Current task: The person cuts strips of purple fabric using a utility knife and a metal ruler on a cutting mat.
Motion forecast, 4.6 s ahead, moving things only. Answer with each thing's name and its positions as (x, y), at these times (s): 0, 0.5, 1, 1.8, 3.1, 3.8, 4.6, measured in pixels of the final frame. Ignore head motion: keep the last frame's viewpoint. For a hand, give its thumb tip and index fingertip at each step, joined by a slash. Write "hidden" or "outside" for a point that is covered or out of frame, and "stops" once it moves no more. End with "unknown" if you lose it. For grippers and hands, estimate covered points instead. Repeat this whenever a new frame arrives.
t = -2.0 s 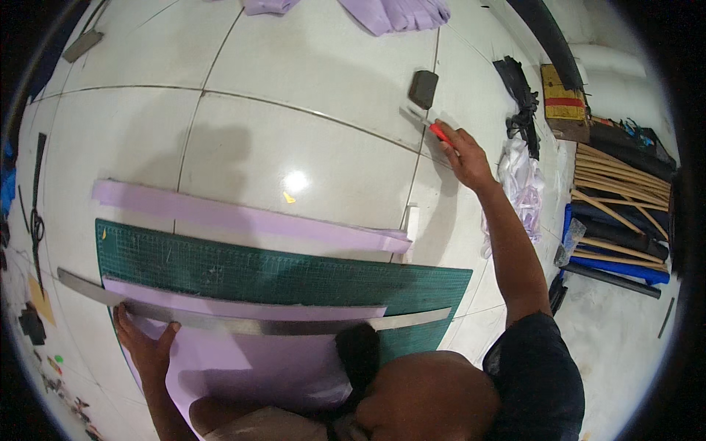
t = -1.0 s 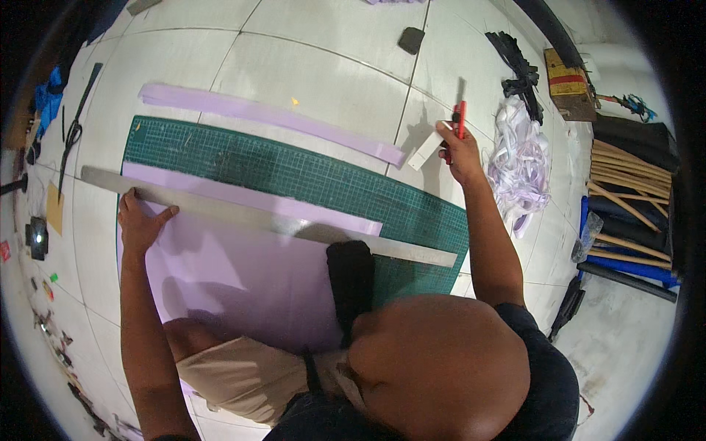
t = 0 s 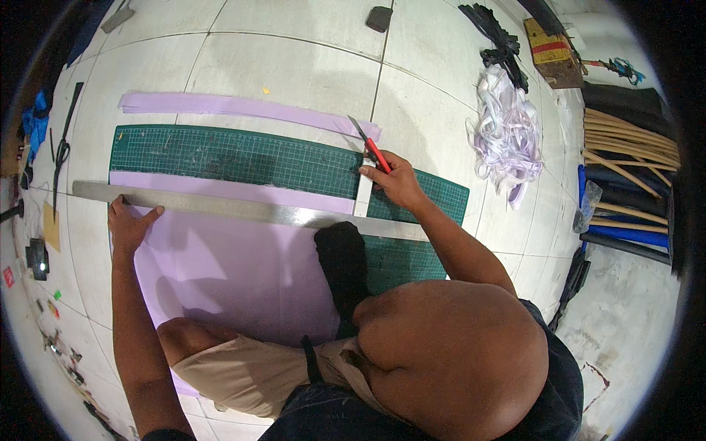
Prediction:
red utility knife: (373, 148) (286, 99) (131, 114) (132, 111) (383, 148) (376, 148) (426, 123)
long metal ruler: (254, 211) (210, 209) (165, 199) (161, 199) (256, 210) (260, 213) (237, 212)
small white rectangular measuring template: (364, 191) (263, 159) (118, 166) (112, 169) (360, 190) (359, 192) (394, 184)
left hand: (158, 212)/(120, 196) (169, 216)/(122, 203) (173, 211)/(125, 198) (175, 210)/(126, 199) (163, 211)/(125, 197) (158, 211)/(122, 197) (136, 209)/(119, 199)
right hand: (362, 172)/(368, 161) (276, 127)/(285, 118) (129, 137)/(139, 132) (129, 138)/(141, 130) (374, 167)/(374, 160) (369, 169)/(370, 160) (414, 141)/(416, 134)

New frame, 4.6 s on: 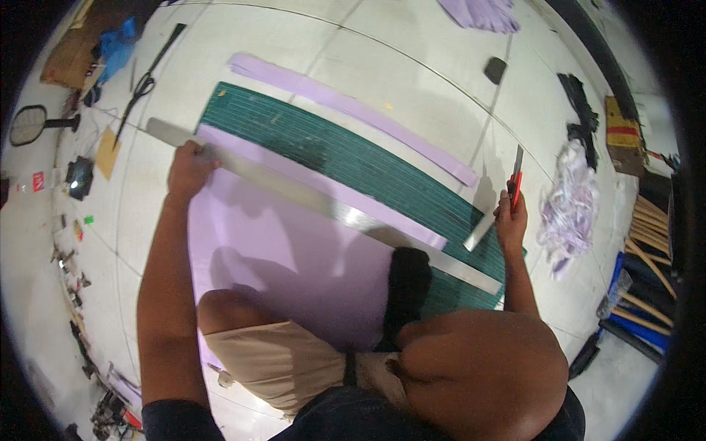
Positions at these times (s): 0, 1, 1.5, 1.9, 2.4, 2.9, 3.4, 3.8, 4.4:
red utility knife: (516, 182) (218, 141) (232, 144) (271, 163) (338, 195) (462, 262) (483, 235) (233, 146) (222, 140)
long metal ruler: (320, 204) (213, 149) (302, 193) (282, 175) (304, 190) (328, 205) (310, 188) (305, 198) (299, 195)
small white rectangular measuring template: (481, 230) (458, 215) stops
left hand: (216, 165)/(200, 149) (226, 164)/(189, 124) (228, 165)/(210, 123) (226, 162)/(209, 123) (218, 164)/(208, 124) (214, 161)/(207, 122) (224, 161)/(199, 116) (233, 166)/(192, 122) (230, 166)/(212, 125)
right hand: (502, 195)/(504, 189) (235, 155)/(238, 145) (251, 158)/(253, 150) (295, 176)/(294, 167) (362, 212)/(360, 201) (478, 280)/(475, 269) (493, 251)/(492, 237) (253, 161)/(258, 153) (239, 153)/(243, 146)

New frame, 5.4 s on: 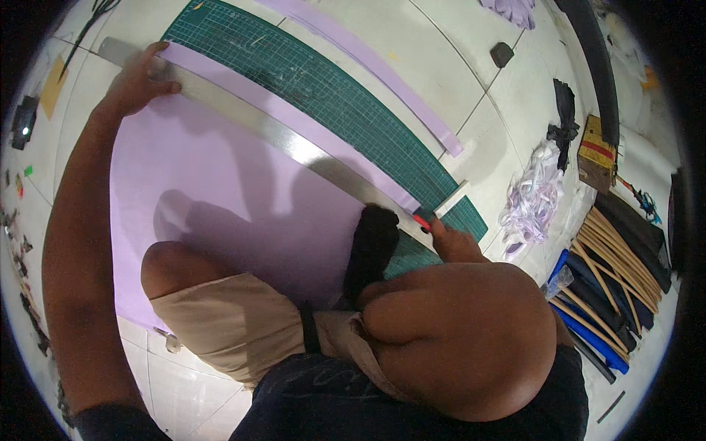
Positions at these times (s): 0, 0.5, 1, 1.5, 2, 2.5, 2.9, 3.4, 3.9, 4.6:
red utility knife: (421, 222) (446, 202) (184, 75) (176, 61) (273, 113) (441, 237) (353, 139) (179, 63) (185, 63) (446, 241)
long metal ruler: (289, 142) (268, 124) (179, 80) (261, 132) (258, 120) (295, 144) (268, 130) (264, 137) (259, 127) (298, 148)
left hand: (171, 87)/(166, 41) (180, 89)/(157, 44) (183, 94)/(151, 45) (183, 95)/(168, 44) (173, 91)/(164, 44) (173, 87)/(164, 40) (173, 93)/(154, 47) (181, 93)/(153, 41) (181, 91)/(169, 41) (169, 87)/(153, 37)
right hand: (436, 238)/(435, 228) (459, 222)/(463, 210) (203, 94)/(212, 83) (195, 74)/(200, 68) (304, 130)/(299, 116) (459, 255)/(457, 243) (371, 167)/(381, 153) (199, 83)/(206, 74) (208, 78)/(211, 70) (463, 255)/(460, 244)

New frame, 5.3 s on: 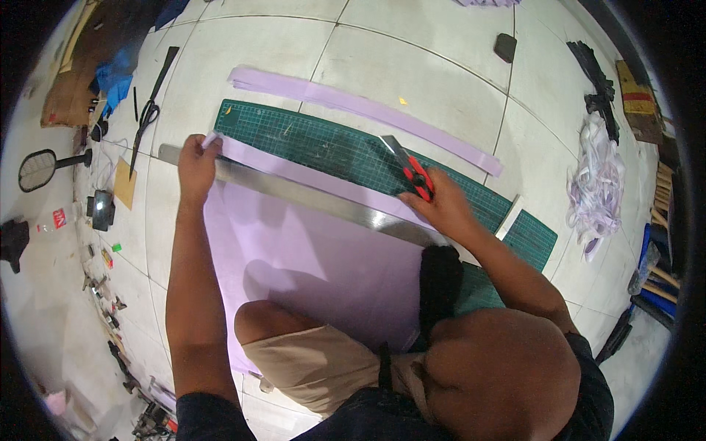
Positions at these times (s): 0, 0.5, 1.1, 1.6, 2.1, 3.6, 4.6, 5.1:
red utility knife: (410, 171) (353, 173) (342, 198) (424, 225) (351, 145) (485, 250) (480, 259) (479, 256)
long metal ruler: (336, 207) (336, 207) (332, 204) (337, 204) (360, 213) (348, 210) (353, 231) (343, 226)
purple fabric strip: (331, 185) (319, 177) (330, 177) (330, 165) (277, 114) (375, 128) stops
left hand: (218, 142)/(211, 145) (219, 112)/(217, 110) (222, 117)/(230, 120) (200, 122)/(213, 122) (160, 82)/(184, 68) (258, 184)/(226, 164) (246, 187)/(212, 165) (262, 193)/(227, 172)
right hand: (403, 201)/(423, 185) (355, 199)/(370, 178) (369, 213)/(365, 197) (445, 238)/(441, 223) (335, 199)/(353, 147) (475, 268)/(490, 251) (469, 278)/(480, 257) (467, 277)/(480, 262)

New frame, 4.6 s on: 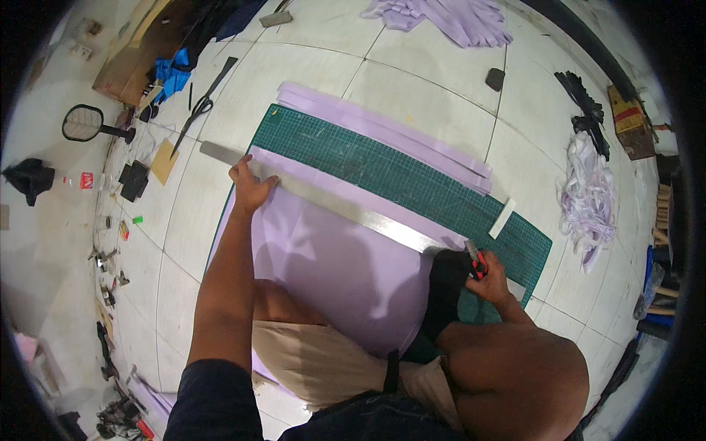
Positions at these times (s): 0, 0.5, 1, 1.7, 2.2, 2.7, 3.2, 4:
red utility knife: (477, 261) (475, 258) (478, 251) (494, 244) (523, 206) (490, 207) stops
long metal ruler: (362, 216) (353, 212) (363, 214) (373, 220) (371, 235) (369, 230) stops
small white rectangular measuring template: (502, 218) (502, 218) (502, 218) (502, 218) (497, 222) (467, 227) stops
left hand: (274, 180)/(248, 156) (287, 188)/(260, 167) (291, 188)/(260, 164) (277, 197)/(248, 169) stops
right hand: (467, 280)/(476, 260) (464, 278)/(477, 264) (464, 273)/(481, 261) (479, 253)/(491, 250) (505, 213)/(510, 209) (472, 218)/(477, 210) stops

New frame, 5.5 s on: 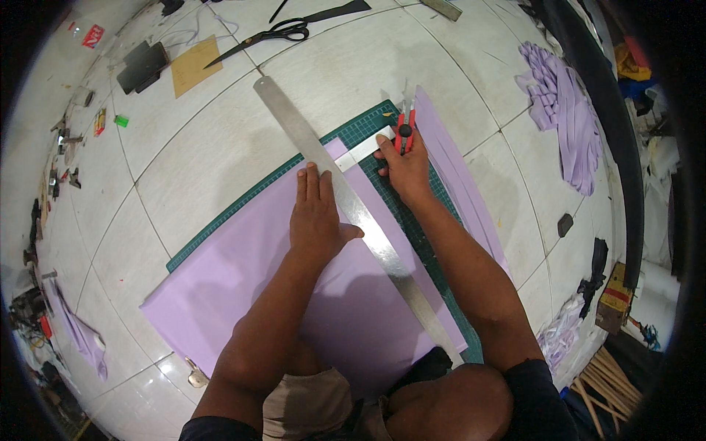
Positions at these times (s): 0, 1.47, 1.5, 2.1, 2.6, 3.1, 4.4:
red utility knife: (406, 123) (539, 229) (527, 214) (340, 168) (333, 164) (397, 256) (382, 212)
long metal ruler: (357, 215) (362, 239) (364, 238) (377, 264) (373, 262) (371, 244) (367, 239)
small white rectangular measuring template: (363, 150) (523, 245) (534, 254) stops
left hand: (358, 235)/(325, 173) (323, 196)/(297, 139) (321, 197)/(294, 138) (327, 200)/(304, 128) (318, 196)/(326, 136) (319, 192)/(325, 133) (326, 197)/(312, 120)
right hand: (380, 138)/(393, 131) (526, 236)/(529, 231) (515, 227)/(517, 219) (350, 194)/(354, 184) (342, 192)/(346, 181) (408, 279)/(408, 266) (389, 243)/(395, 230)

